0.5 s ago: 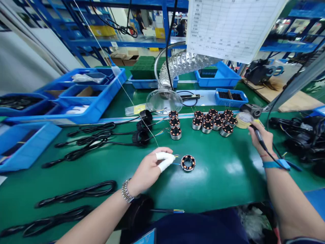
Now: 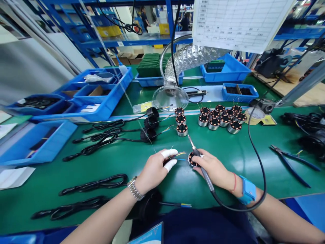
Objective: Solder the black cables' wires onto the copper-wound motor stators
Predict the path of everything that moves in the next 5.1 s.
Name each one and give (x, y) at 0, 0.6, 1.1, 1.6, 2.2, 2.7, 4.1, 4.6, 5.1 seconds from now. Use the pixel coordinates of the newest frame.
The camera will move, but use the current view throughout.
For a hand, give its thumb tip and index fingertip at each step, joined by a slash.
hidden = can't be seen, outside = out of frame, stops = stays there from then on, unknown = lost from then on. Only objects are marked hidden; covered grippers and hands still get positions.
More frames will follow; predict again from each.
soldering iron: (201, 165) (218, 160) (212, 165) (206, 159) (203, 156) (203, 155) (204, 162) (204, 159) (205, 159)
copper-wound motor stator: (193, 159) (204, 175) (200, 161) (199, 162) (200, 162) (200, 163) (198, 161) stops
black cable with round cap: (115, 182) (95, 187) (114, 178) (119, 177) (121, 176) stops
thin silver solder wire: (146, 134) (144, 129) (150, 127) (158, 128) (161, 133) (159, 130) (162, 130) stops
left hand: (175, 161)/(178, 153) (171, 162)/(169, 168) (179, 158)/(175, 167) (190, 156)/(189, 161) (189, 158)/(190, 157) (188, 159)/(190, 158) (191, 158)/(191, 161) (189, 158)/(188, 161) (189, 159)/(188, 162)
right hand: (196, 169)/(192, 162) (201, 162)/(200, 155) (203, 166)/(199, 158) (199, 158)/(196, 150) (194, 158)/(193, 146) (195, 156)/(194, 147) (198, 160)/(194, 154) (196, 159)/(194, 151) (196, 159)/(194, 149)

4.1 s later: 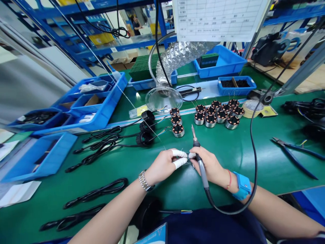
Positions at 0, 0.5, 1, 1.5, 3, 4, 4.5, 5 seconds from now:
soldering iron: (200, 163) (200, 159) (200, 159) (200, 161) (201, 166) (208, 168) (186, 146) (238, 129)
copper-wound motor stator: (195, 162) (194, 160) (195, 160) (195, 160) (195, 161) (198, 157) (179, 141) (180, 141)
black cable with round cap: (115, 186) (115, 185) (115, 185) (114, 186) (115, 185) (112, 189) (103, 162) (105, 163)
thin silver solder wire: (155, 134) (154, 131) (153, 132) (156, 136) (160, 136) (79, 186) (65, 161) (92, 157)
left hand: (187, 159)/(188, 162) (185, 160)/(185, 162) (185, 160)/(184, 164) (183, 164)/(185, 160) (185, 166)/(189, 163) (101, 192)/(110, 186) (91, 163)/(94, 161) unknown
right hand: (194, 161)/(190, 155) (192, 160)/(189, 152) (192, 160)/(189, 150) (192, 161)/(189, 151) (193, 163)/(190, 156) (202, 166)/(196, 159) (185, 147)/(179, 140) (233, 128)/(234, 117)

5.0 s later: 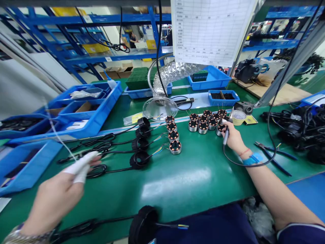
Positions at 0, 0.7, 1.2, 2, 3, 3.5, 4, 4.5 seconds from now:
soldering iron: (226, 134) (210, 175) (208, 175) (207, 175) (206, 170) (205, 181) (205, 178) (204, 176)
copper-wound motor stator: (222, 129) (201, 171) (200, 170) (199, 169) (197, 169) (193, 172) (190, 171) (189, 171)
black cable with round cap: (86, 226) (86, 226) (86, 226) (86, 226) (102, 219) (103, 210) (93, 212) (92, 212)
thin silver solder wire: (86, 163) (144, 151) (157, 148) (153, 154) (137, 171) (141, 157) stops
right hand: (222, 133)/(223, 124) (204, 179)/(202, 164) (203, 179)/(199, 166) (201, 178)/(198, 165) (197, 177)/(196, 162) (195, 185)/(192, 174) (192, 181)/(191, 169) (189, 181)/(191, 167)

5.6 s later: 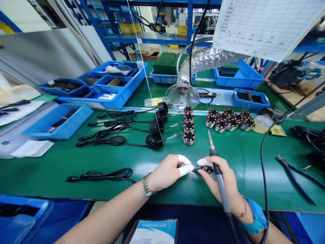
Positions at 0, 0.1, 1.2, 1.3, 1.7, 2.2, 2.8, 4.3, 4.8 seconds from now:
soldering iron: (218, 174) (225, 173) (243, 169) (242, 169) (240, 168) (239, 167) (241, 167) (215, 174) (219, 171)
black cable with round cap: (121, 174) (122, 174) (139, 168) (139, 168) (139, 167) (139, 168) (139, 168) (138, 170) (135, 171)
thin silver solder wire: (160, 133) (161, 133) (164, 132) (164, 133) (164, 133) (165, 133) (165, 133) (164, 133) (171, 134)
left hand: (194, 169)/(191, 174) (193, 167)/(190, 171) (194, 159)/(193, 163) (194, 159)/(193, 163) (194, 159)/(193, 163) (194, 159)/(193, 163) (195, 159)/(193, 163) (190, 164)/(194, 167) (195, 169)/(196, 170)
right hand: (204, 171)/(208, 161) (207, 171)/(212, 158) (227, 165)/(221, 162) (226, 165)/(221, 162) (224, 164)/(219, 161) (223, 164)/(218, 161) (224, 164)/(219, 161) (202, 169)/(201, 160) (201, 169)/(206, 153)

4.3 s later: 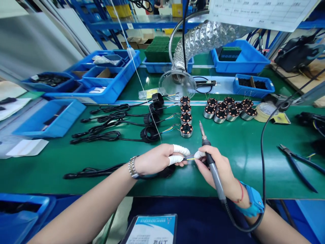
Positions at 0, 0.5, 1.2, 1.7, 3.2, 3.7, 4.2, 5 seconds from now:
soldering iron: (212, 167) (217, 164) (218, 164) (210, 165) (242, 175) (242, 175) (242, 176) (247, 177)
black cable with round cap: (112, 171) (114, 170) (115, 170) (115, 170) (117, 169) stops
thin silver solder wire: (156, 126) (164, 127) (158, 123) (161, 124) (163, 127) stops
left hand: (186, 157)/(191, 160) (191, 162)/(193, 163) (190, 156)/(189, 162) stops
right hand: (199, 162)/(198, 153) (197, 162)/(203, 145) (201, 162)/(205, 150) (198, 161)/(197, 150) (224, 173)/(217, 165) (224, 172)/(217, 165) (224, 173)/(216, 166) (230, 173)/(222, 164)

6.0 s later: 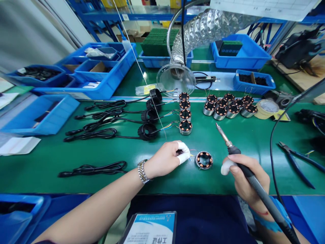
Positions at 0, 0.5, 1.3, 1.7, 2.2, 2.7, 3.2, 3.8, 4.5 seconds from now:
soldering iron: (246, 173) (233, 174) (214, 171) (216, 169) (218, 170) (214, 174) (227, 173) (255, 189) (249, 187)
thin silver solder wire: (161, 123) (161, 123) (147, 124) (157, 123) (154, 124) (157, 126) stops
left hand: (189, 156)/(188, 159) (191, 156)/(189, 160) (179, 157)/(183, 155) (194, 168)/(197, 166) (194, 166)/(194, 169) (192, 164)/(192, 169) stops
right hand: (230, 168)/(229, 159) (213, 170)/(215, 162) (201, 167)/(200, 158) (199, 168)/(200, 155) (201, 167)/(204, 156) (204, 167)/(199, 160) (210, 169)/(208, 157) (234, 183)/(224, 179) (229, 182)/(220, 177)

